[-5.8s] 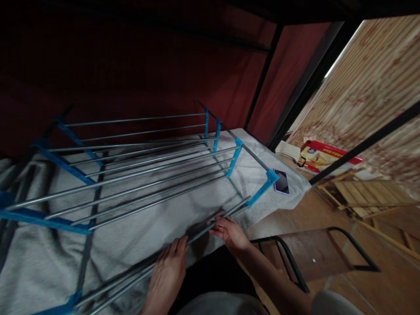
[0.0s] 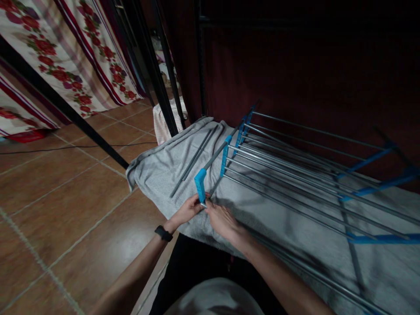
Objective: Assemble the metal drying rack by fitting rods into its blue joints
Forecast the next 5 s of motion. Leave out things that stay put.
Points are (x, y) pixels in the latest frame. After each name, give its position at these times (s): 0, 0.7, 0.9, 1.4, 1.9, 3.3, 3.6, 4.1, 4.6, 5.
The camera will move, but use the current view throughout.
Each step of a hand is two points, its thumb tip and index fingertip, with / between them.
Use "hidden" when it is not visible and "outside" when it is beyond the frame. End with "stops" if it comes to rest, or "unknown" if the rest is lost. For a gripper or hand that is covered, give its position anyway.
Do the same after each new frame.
right hand: (208, 210)/(204, 203) (203, 201)/(204, 203) (203, 202)/(204, 203) (203, 203)/(203, 202) (206, 204)/(207, 205) (205, 205)/(205, 199) (205, 205)/(203, 199) (220, 226)/(215, 218) (217, 217)/(215, 213) (216, 216)/(214, 212)

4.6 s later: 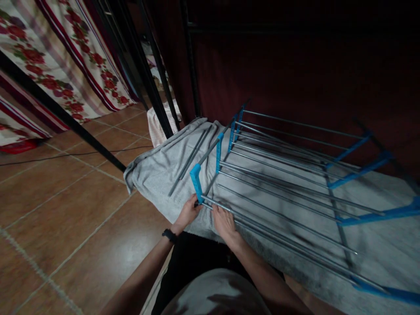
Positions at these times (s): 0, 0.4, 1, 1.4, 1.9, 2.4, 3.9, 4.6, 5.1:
metal drying rack with blue joints: (282, 184) (281, 184) (280, 183) (275, 183) (274, 182) (274, 180) (278, 176) stops
long metal rod: (272, 233) (272, 232) (271, 231) (263, 228) stops
left hand: (202, 206)/(203, 203) (203, 204)/(204, 203) (204, 204)/(204, 203) (204, 203)/(203, 200) (203, 202)/(199, 200) (203, 200)/(201, 197) (205, 163)/(203, 157) (221, 160)/(221, 155) (223, 158)/(220, 156)
right hand: (215, 212)/(213, 208) (214, 211)/(212, 207) (213, 211)/(212, 210) (216, 216)/(213, 207) (252, 230)/(251, 225) (252, 232)/(249, 223) (246, 171)/(245, 169) (242, 168)/(242, 169) (243, 166)/(242, 168)

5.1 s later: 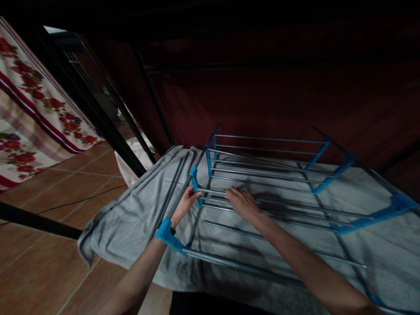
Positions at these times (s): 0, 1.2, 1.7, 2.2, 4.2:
long metal rod: (269, 199) (269, 200) (270, 201) (273, 202) (274, 190)
left hand: (203, 193)/(201, 190) (202, 191)/(201, 189) (203, 193)/(202, 190) (203, 194)/(201, 189) (198, 180)/(193, 187)
right hand: (227, 197)/(226, 198) (226, 197)/(227, 197) (225, 196)/(228, 198) (229, 217)/(223, 217) (232, 189)/(232, 190)

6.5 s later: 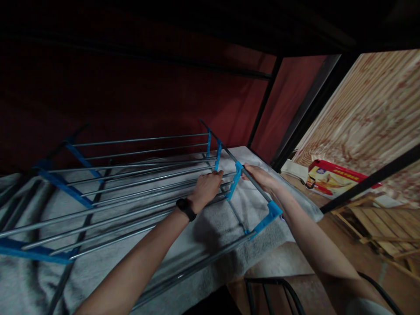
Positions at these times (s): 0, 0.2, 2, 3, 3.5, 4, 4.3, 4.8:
metal drying rack with blue joints: (174, 197) (174, 196) hidden (162, 202) (161, 202) (159, 204) (156, 202) (160, 200)
long metal rod: (157, 192) (158, 192) (159, 193) (157, 196) (154, 198) (149, 197) (159, 193) (159, 193)
left hand: (222, 182)/(222, 178) (222, 179)/(225, 179) (226, 176)/(226, 179) (211, 185)/(213, 184) (212, 185)/(213, 184) (215, 186)/(213, 182) (192, 165)/(191, 166) (195, 163)/(198, 165)

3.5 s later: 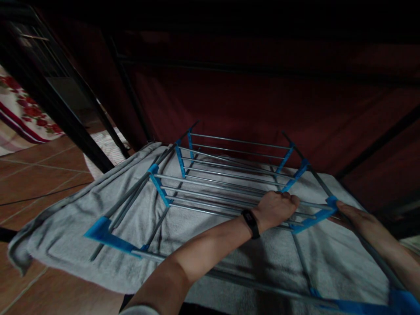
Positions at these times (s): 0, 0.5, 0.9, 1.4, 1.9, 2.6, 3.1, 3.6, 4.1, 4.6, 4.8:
left hand: (290, 205)/(291, 204) (295, 208)/(291, 202) (275, 175)/(272, 175) (271, 172)/(272, 175) unknown
right hand: (335, 207)/(333, 207) (335, 202)/(329, 208) (335, 191)/(324, 192) (304, 167)/(304, 168) (301, 163)/(301, 167) (299, 161)/(299, 166) unknown

